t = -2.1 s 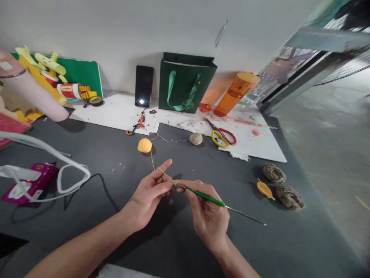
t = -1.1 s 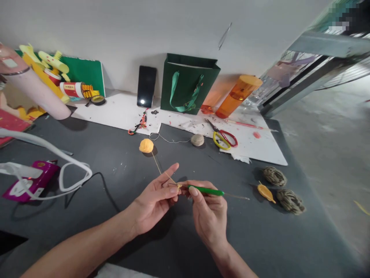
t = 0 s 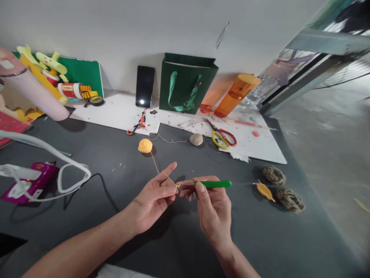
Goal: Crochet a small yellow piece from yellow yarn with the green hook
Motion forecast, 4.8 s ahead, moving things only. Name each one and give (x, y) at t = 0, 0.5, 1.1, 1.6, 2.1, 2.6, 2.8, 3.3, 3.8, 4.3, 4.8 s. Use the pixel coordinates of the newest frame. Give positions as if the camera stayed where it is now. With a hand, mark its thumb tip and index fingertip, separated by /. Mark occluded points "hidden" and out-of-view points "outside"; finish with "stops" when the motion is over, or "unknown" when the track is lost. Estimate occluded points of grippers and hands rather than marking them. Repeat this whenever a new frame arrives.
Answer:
green crochet hook: (214, 185) (214, 180) (208, 185) (208, 193) (203, 198) (201, 202) (201, 194) (216, 191) (220, 187) (218, 184) (215, 182)
left hand: (178, 187)/(177, 166) (176, 185)/(177, 166) (179, 189)/(180, 167) (180, 188)/(176, 165) (181, 190)/(175, 164) (179, 189)/(174, 165) (179, 190)/(176, 166) (179, 189)/(174, 164) (179, 191)/(179, 166) (179, 193)/(180, 167) (179, 194)/(181, 169)
right hand: (197, 182)/(193, 183) (201, 179)/(197, 181) (191, 184)/(185, 184) (185, 189)/(180, 186) (181, 191)/(182, 190) (179, 191)/(179, 189) (181, 189)/(183, 187) (195, 189)/(191, 185) (203, 187)/(197, 187) (203, 185)/(195, 186) (202, 182)/(196, 185)

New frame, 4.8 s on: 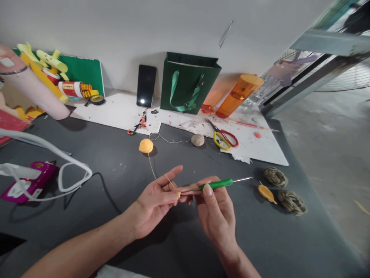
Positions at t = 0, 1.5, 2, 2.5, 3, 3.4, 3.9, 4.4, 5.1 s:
green crochet hook: (217, 184) (209, 195) (223, 192) (208, 187) (206, 184) (205, 184) (209, 190) (205, 196) (208, 185)
left hand: (181, 196)/(183, 169) (183, 192)/(181, 169) (180, 191)/(181, 171) (184, 196)/(185, 175) (184, 194)/(183, 170) (185, 197)/(178, 166) (181, 190)/(171, 159) stops
right hand: (205, 184)/(198, 187) (189, 191)/(186, 188) (204, 189)/(196, 189) (196, 187)/(191, 188) (195, 186)/(190, 185) (193, 186)/(189, 185) (191, 188)/(186, 188) (186, 190)/(186, 189) (198, 185)/(192, 186)

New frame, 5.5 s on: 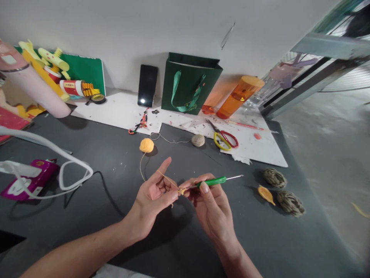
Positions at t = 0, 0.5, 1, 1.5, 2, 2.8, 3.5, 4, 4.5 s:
green crochet hook: (212, 181) (214, 181) (215, 182) (222, 193) (224, 193) (211, 219) (221, 183) (215, 186) (215, 188)
left hand: (180, 188)/(169, 159) (179, 188)/(171, 159) (179, 187)/(170, 159) (179, 187)/(171, 158) (177, 187)/(171, 159) (180, 188)/(178, 167) (180, 188)/(182, 169) (178, 187)/(183, 171) (185, 196)/(181, 169)
right hand: (201, 183)/(196, 184) (204, 181)/(197, 185) (202, 182)/(197, 185) (203, 190)/(192, 191) (204, 189)/(195, 190) (187, 200)/(182, 195) (208, 183)/(202, 184) (200, 186)/(196, 185) (198, 189)/(195, 187)

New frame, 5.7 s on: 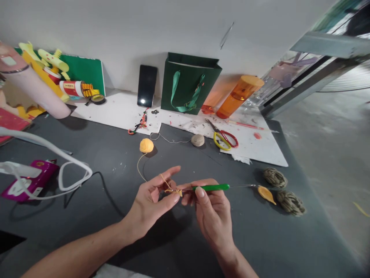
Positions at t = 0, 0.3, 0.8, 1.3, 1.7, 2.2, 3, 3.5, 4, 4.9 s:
green crochet hook: (213, 188) (213, 187) (214, 187) (215, 187) (214, 187) (215, 196) (204, 213) (200, 213) (209, 189) (210, 191)
right hand: (197, 187)/(191, 186) (197, 186)/(192, 186) (199, 186)/(194, 185) (200, 186)/(193, 185) (198, 187)/(193, 186) (193, 192)/(186, 190) (183, 197)/(179, 194) (182, 196)/(178, 193) (193, 187)/(187, 186) (196, 190)/(192, 189)

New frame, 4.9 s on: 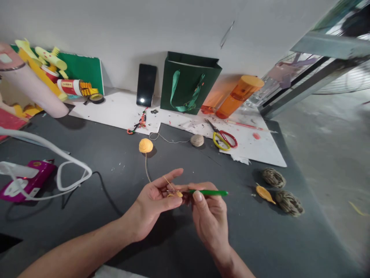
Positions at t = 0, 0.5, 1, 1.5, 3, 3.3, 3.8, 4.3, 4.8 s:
green crochet hook: (209, 192) (206, 216) (208, 196) (223, 196) (208, 193) (208, 192) (205, 192) (204, 193) (202, 191)
left hand: (184, 199)/(182, 171) (179, 191)/(172, 163) (181, 193)/(175, 163) (180, 194)/(177, 164) (179, 188)/(182, 171) (184, 199)/(181, 170) (185, 201)/(179, 168) (183, 198)/(176, 165) (183, 194)/(177, 167)
right hand: (195, 191)/(191, 189) (184, 199)/(178, 195) (190, 193)/(186, 189) (203, 193)/(198, 191) (192, 193)/(187, 190) (192, 190)/(186, 189) (189, 192)/(182, 189) (187, 192)/(181, 189) (183, 191)/(182, 189)

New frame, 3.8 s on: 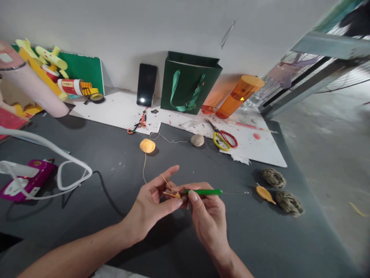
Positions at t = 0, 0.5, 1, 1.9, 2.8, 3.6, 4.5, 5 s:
green crochet hook: (205, 192) (204, 193) (202, 191) (205, 198) (208, 187) (215, 182) (220, 185) (221, 186)
small yellow crochet piece: (176, 195) (178, 196) (180, 193) (181, 196) (182, 191) (183, 191) (183, 194) (182, 195)
left hand: (185, 200)/(179, 168) (183, 197)/(176, 165) (183, 194)/(177, 167) (183, 195)/(177, 167) (181, 191)/(176, 165) (179, 189)/(174, 165) (179, 190)/(177, 168) (178, 190)/(179, 182)
right hand: (189, 192)/(182, 189) (187, 192)/(181, 189) (183, 190)/(182, 189) (184, 194)/(181, 192) (195, 187)/(192, 186) (203, 182)/(196, 184) (205, 186)/(198, 186) (203, 187)/(196, 188)

